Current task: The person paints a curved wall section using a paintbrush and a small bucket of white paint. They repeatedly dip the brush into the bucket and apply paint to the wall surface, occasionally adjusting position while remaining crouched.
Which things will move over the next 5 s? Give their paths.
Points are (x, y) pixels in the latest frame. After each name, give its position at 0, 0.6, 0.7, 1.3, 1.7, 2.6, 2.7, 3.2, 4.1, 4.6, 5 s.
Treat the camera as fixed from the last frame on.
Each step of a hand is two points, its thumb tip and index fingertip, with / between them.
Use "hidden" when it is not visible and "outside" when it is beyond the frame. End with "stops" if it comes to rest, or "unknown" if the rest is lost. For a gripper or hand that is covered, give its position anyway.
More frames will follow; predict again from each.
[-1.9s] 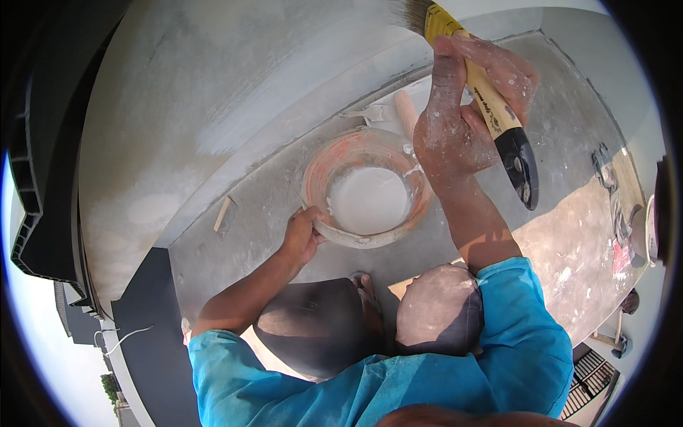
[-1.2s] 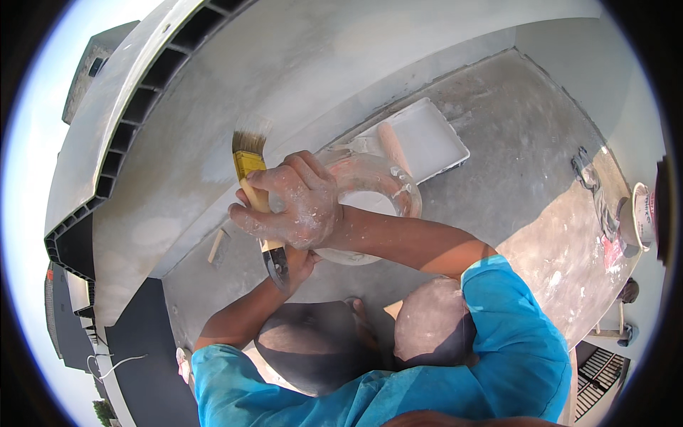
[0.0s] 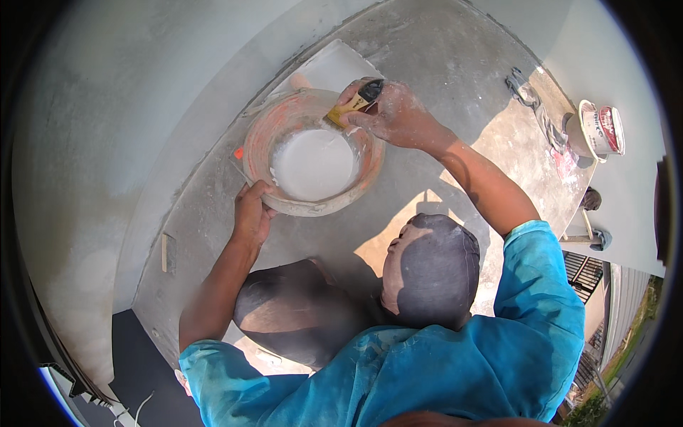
wooden paintbrush with gold ferrule and black tip: (350, 107) (346, 117) (348, 112) (347, 97) (319, 61) (126, 213) (132, 210) (139, 237) outside (154, 196) (155, 202)
small orange bucket of white paint: (314, 153) (330, 146) (328, 146) (321, 144) (310, 156) (305, 154) (302, 154) stops
left hand: (268, 184)/(271, 175) (290, 172)/(291, 163) (287, 173)/(288, 165) (276, 174)/(278, 164) (276, 175)/(277, 166) (267, 197)/(266, 187) (267, 204)/(266, 190) (272, 188)/(269, 180) (266, 189)/(265, 181) (260, 190)/(260, 184) (261, 197)/(258, 186)
right hand: (345, 120)/(347, 107) (342, 127)/(352, 117) (346, 119)/(351, 109) (353, 74)/(349, 96) (356, 37)/(324, 42) (120, 209)/(102, 192) (114, 205)/(99, 185) (141, 235)/(114, 220) outside (144, 210)/(123, 184) (145, 187)/(131, 173)

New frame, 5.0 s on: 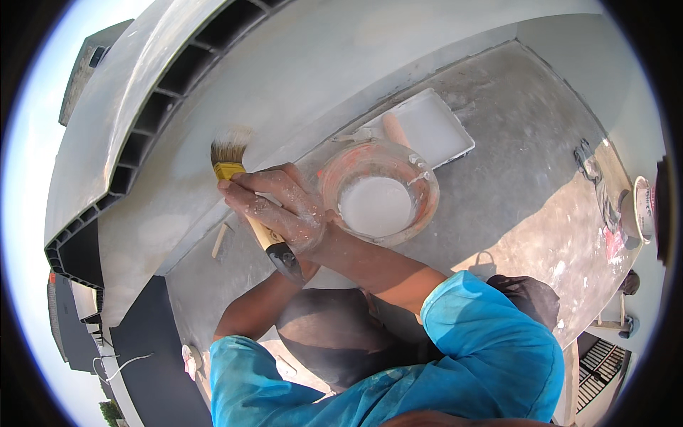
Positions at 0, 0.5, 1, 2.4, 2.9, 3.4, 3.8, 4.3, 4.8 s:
wooden paintbrush with gold ferrule and black tip: (251, 211) (442, 91) (533, 41) (438, 176) (459, 176) (484, 28) (517, 28) outside outside
small orange bucket of white paint: (377, 194) (378, 195) (393, 193) (425, 208) (418, 210) (413, 230) (404, 235) (393, 238) (393, 238)
left hand: (334, 223)/(333, 212) (339, 214)/(339, 208) (346, 212)/(349, 204) (371, 216)/(374, 207) (367, 217)/(370, 209) (355, 224)/(355, 213) (357, 231)/(357, 218) (328, 219)/(321, 214) (330, 233)/(326, 230)
right hand: (243, 194)/(236, 181) (406, 72)/(424, 51) (517, 26)/(529, 17) (428, 178)/(441, 173) (467, 158)/(461, 174) (489, 28)/(459, 10) (539, 50)/(532, 26) outside outside

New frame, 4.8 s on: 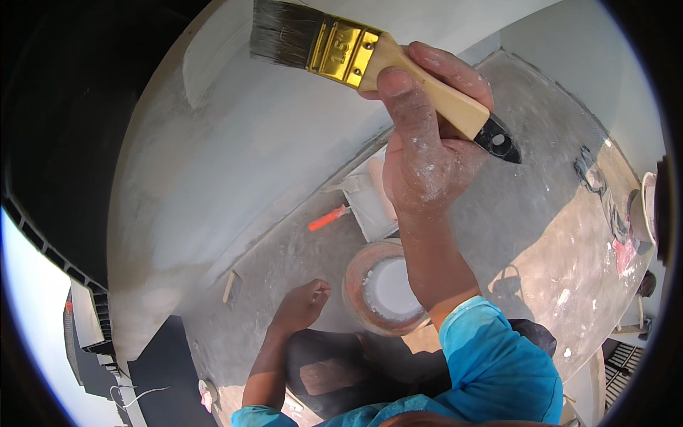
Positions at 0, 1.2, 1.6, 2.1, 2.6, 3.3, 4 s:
wooden paintbrush with gold ferrule and black tip: (390, 69) (402, 14) (497, 3) outside (524, 9) (487, 1) (458, 8)
right hand: (374, 82)/(409, 55) (390, 5)/outside outside outside outside outside outside/(452, 0)

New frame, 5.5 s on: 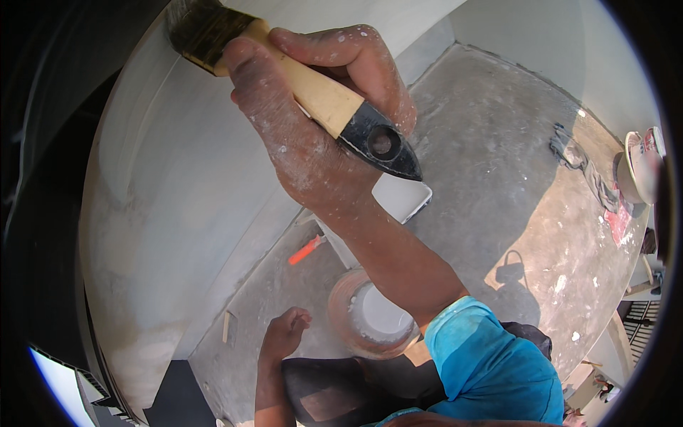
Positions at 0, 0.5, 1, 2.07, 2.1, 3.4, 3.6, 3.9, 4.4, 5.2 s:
wooden paintbrush with gold ferrule and black tip: (290, 79) (266, 109) (249, 139) (257, 123) (268, 107) (502, 5) (486, 1) (478, 1) (179, 260) outside
right hand: (232, 59)/(277, 56) (206, 97)/(245, 76) (184, 125)/(216, 106) (215, 143)/(229, 113) (228, 119)/(245, 91) outside outside outside (174, 266)/(152, 257) outside

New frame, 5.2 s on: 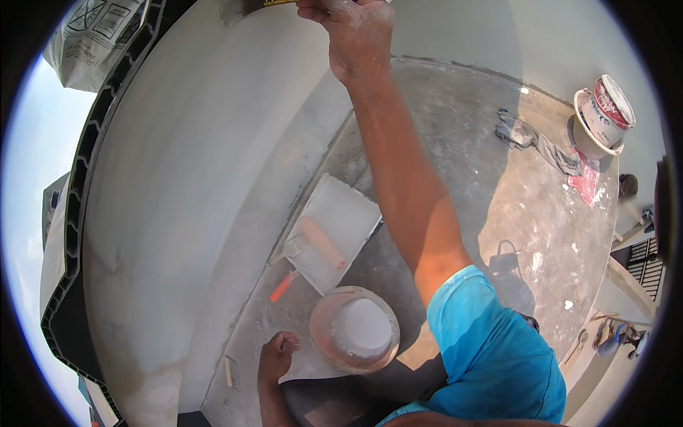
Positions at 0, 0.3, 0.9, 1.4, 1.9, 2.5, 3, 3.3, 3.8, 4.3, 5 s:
wooden paintbrush with gold ferrule and black tip: (299, 3) (251, 68) (177, 302) (402, 20) (339, 82) (282, 316) (357, 314) (361, 315) (362, 318) (363, 322) (365, 313)
small orange bucket of white paint: (354, 330) (354, 330) (354, 330) (354, 330) (354, 330) (354, 330) (342, 341) (349, 339) (350, 338) (354, 330) (366, 329)
left hand: (291, 341)/(294, 339) (290, 342)/(294, 339) (290, 338)/(294, 337) (286, 347)/(292, 346) (276, 359)/(280, 355) (289, 303)/(290, 300) (299, 295)/(303, 293) (309, 305)/(322, 302) (329, 337)/(333, 328) (328, 338)/(332, 326) (320, 333)/(322, 322)
right hand: outside outside (166, 292)/(159, 290) (369, 11)/outside (327, 85)/(329, 73) (269, 319)/(264, 320) (349, 309)/(361, 301) (360, 311)/(365, 300) (358, 302)/(363, 292) (366, 319)/(364, 319) (363, 293)/(366, 310)

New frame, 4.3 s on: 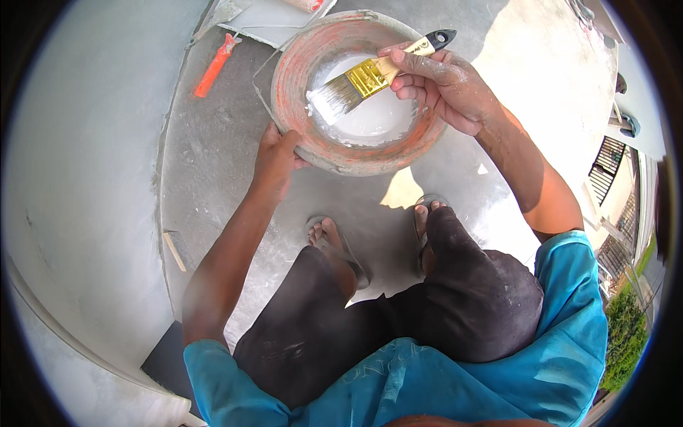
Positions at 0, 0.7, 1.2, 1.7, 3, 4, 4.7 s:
wooden paintbrush with gold ferrule and black tip: (384, 69) (392, 46) outside hidden hidden hidden hidden
small orange bucket of white paint: (360, 94) (369, 100) (384, 109) stops
left hand: (298, 134)/(297, 115) (278, 135)/(276, 120) (265, 133)/(249, 127) (311, 137)/(288, 119) (280, 145)/(273, 135) (282, 134)/(274, 125) (280, 133)/(273, 124)
right hand: (395, 57)/(381, 67) (386, 4)/(388, 43) outside unknown

